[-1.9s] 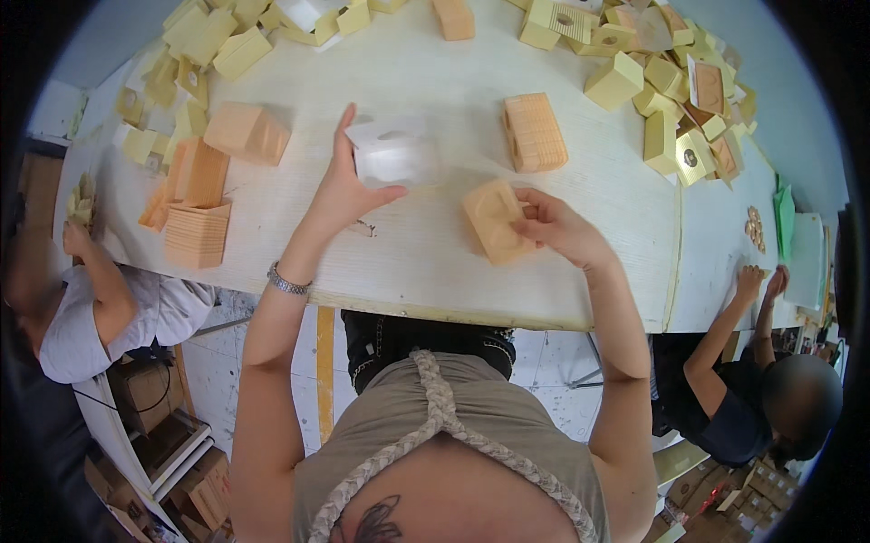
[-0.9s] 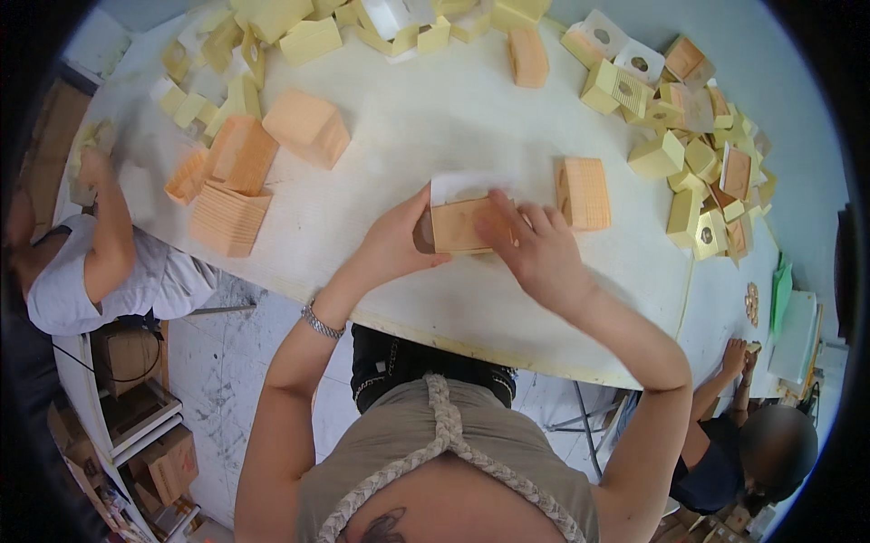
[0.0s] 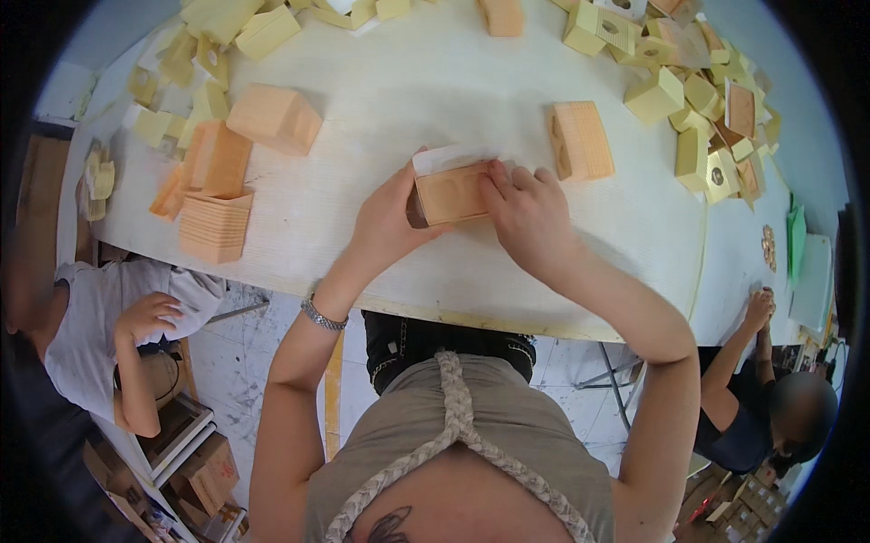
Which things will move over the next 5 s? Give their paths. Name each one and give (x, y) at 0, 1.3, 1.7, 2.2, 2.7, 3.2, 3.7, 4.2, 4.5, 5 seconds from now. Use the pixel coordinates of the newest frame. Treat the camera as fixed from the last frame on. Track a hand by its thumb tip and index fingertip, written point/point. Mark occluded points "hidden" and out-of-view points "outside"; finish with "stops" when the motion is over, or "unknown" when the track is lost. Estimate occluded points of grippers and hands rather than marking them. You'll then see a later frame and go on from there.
stack of orange tray inserts: (582, 140) (558, 124) (563, 145) stops
yellow carton with white interior: hidden (329, 15) (422, 179) (432, 232) (461, 226) (461, 219) (457, 224) (457, 227) (456, 227) (456, 211)
orange plastic tray insert: hidden (569, 144) (601, 102) (514, 223) (464, 238) (460, 227) (458, 227) (456, 230) (454, 228) (455, 215)
left hand: (446, 230)/(426, 151) outside/(302, 3) (379, 162)/(370, 181) (405, 238)/(366, 174) (455, 267)/(434, 181) (455, 261)/(428, 182) (455, 255)/(425, 194) (454, 255)/(422, 194) (452, 257)/(422, 192) (451, 251)/(418, 185)
right hand: (500, 202)/(493, 182) (568, 136)/(575, 138) (595, 105)/(602, 116) (531, 237)/(538, 198) (500, 261)/(474, 237) (511, 260)/(498, 228) (494, 239)/(492, 207) (498, 238)/(485, 209) (498, 258)/(486, 224) (498, 241)/(490, 229)

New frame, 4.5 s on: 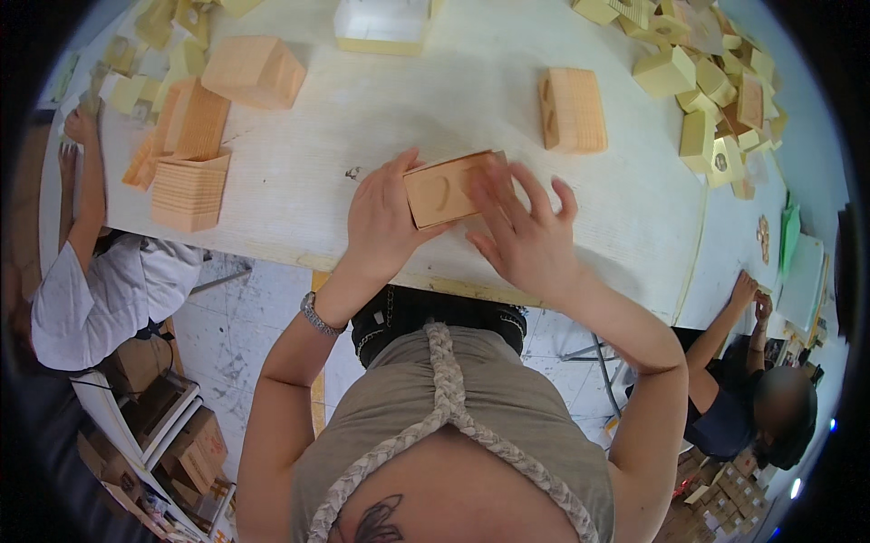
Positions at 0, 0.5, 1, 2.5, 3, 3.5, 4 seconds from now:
yellow carton with white interior: (453, 189) (453, 171) (449, 166) hidden hidden hidden hidden
orange plastic tray insert: (450, 190) (452, 176) (448, 171) hidden hidden hidden hidden
yellow carton with white interior: (382, 22) (382, 22) (382, 22) (436, 90) (416, 129) (430, 141) (440, 145)
orange plastic tray insert: hidden hidden hidden (605, 97) (494, 186) (434, 155) (437, 163)
left hand: (446, 221)/(416, 149) (445, 214)/(411, 143) (441, 209)/(420, 149) (447, 144)/(418, 92) (405, 173)/(364, 91) (428, 198)/(395, 100) (429, 196)/(399, 104)
right hand: (496, 223)/(485, 187) (498, 205)/(489, 193) (497, 196)/(500, 192) (598, 101)/(599, 91) (510, 222)/(507, 179) (473, 184)/(446, 157) (478, 184)/(462, 157)

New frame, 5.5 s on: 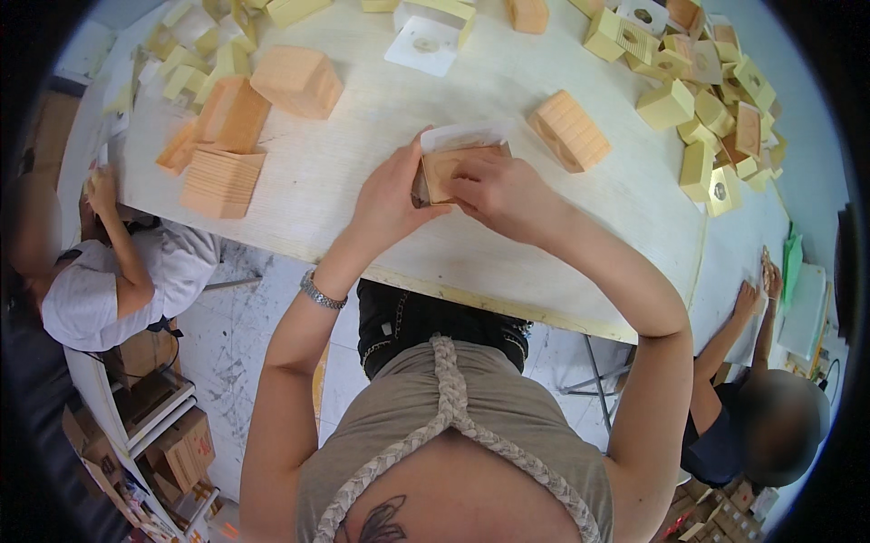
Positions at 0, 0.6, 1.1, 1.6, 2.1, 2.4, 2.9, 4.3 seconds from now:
stack of orange tray inserts: (570, 130) (570, 130) (570, 130) (570, 130) (566, 144) (593, 153) stops
yellow carton with white interior: (430, 33) (430, 33) (430, 33) (430, 33) (453, 20) (449, 110) (457, 137) (468, 163)
orange plastic tray insert: hidden hidden hidden hidden (575, 168) (611, 125) (508, 222) (467, 170)
left hand: (447, 209)/(429, 126) (447, 208)/(426, 124) (445, 207)/(422, 123) (425, 163)/(420, 111) (452, 45)/(449, 39) (405, 124)/(414, 111) (425, 137)/(419, 89) (459, 207)/(432, 154)
right hand: (463, 203)/(458, 192) (490, 199)/(482, 192) (470, 208)/(450, 188) (508, 204)/(497, 182) (577, 159)/(583, 164) (608, 141)/(617, 158) (524, 240)/(528, 204) (511, 188)/(507, 164)

